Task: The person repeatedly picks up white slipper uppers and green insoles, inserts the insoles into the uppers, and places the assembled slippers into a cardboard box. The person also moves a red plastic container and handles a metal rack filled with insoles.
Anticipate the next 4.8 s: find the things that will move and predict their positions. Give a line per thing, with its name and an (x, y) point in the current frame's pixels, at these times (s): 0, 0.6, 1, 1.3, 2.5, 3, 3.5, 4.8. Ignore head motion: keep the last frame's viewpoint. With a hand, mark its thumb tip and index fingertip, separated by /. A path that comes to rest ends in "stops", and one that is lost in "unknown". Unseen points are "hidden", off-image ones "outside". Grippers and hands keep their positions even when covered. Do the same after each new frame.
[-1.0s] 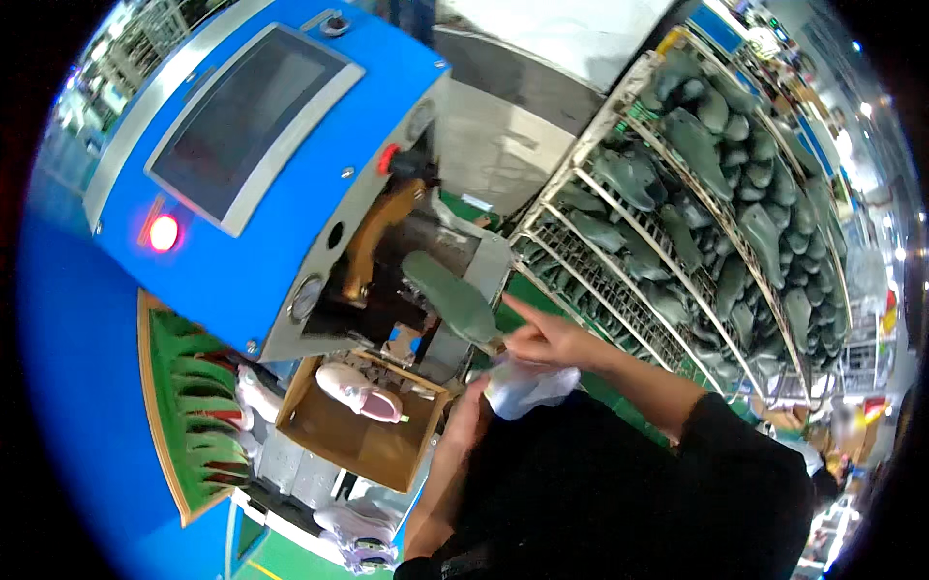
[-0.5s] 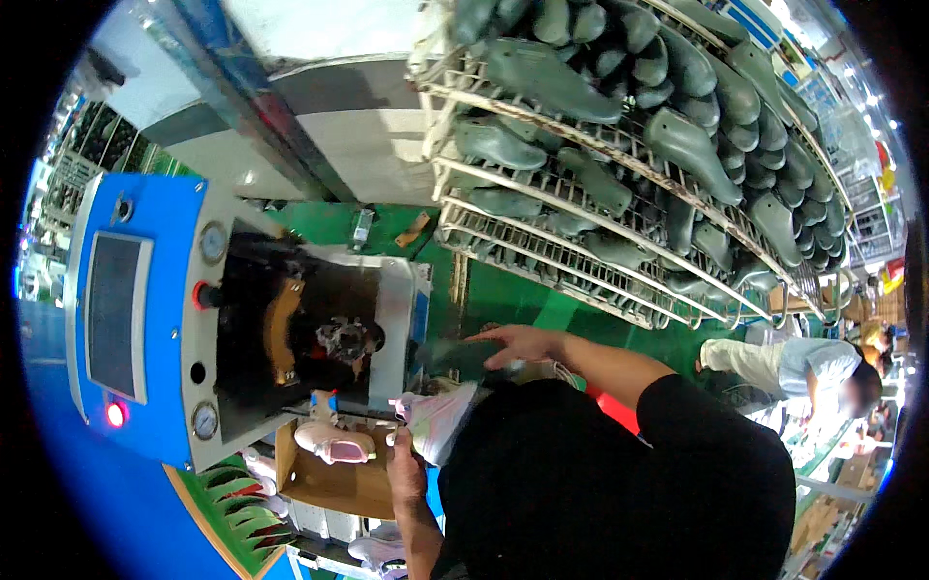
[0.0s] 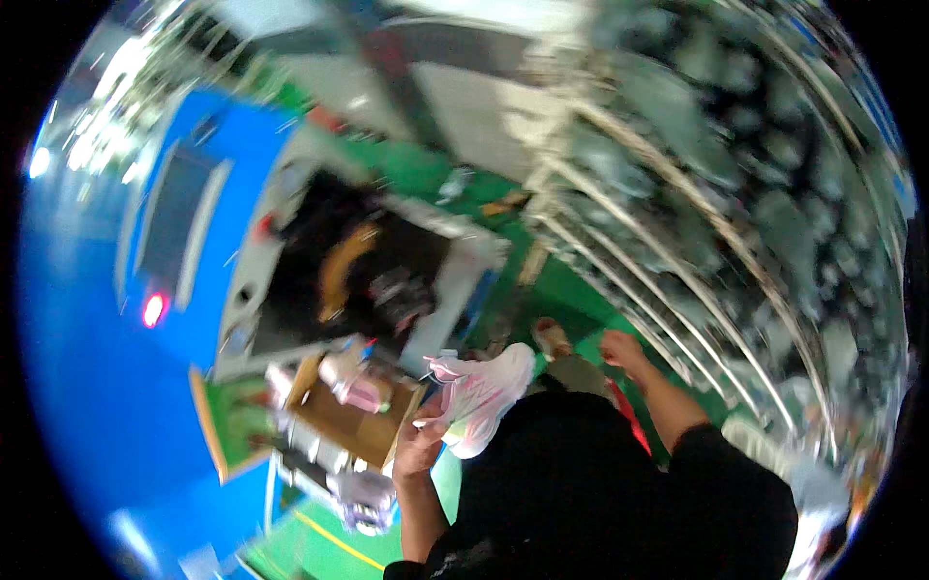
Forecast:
pink and white sneaker: (479, 394) (368, 450) (357, 459) (357, 459) (357, 459) (357, 459) (357, 459) hidden
pink and white sneaker: (277, 384) (277, 384) (277, 384) (268, 390) (409, 299) (366, 268) (377, 293) (456, 396)
left hand: (438, 427)/(444, 410) (397, 456)/(399, 461) (306, 392)/(314, 391) (285, 399)/(292, 391) (429, 345)/(429, 340) (434, 336)/(438, 335) (388, 375)/(402, 369) (418, 428)/(401, 404)
right hand: (605, 342)/(603, 337) (361, 324)/(353, 307) (247, 347)/(225, 318) (259, 351)/(230, 321) (414, 293)/(406, 252) (393, 288)/(369, 252) (404, 310)/(371, 276) (603, 343)/(601, 340)

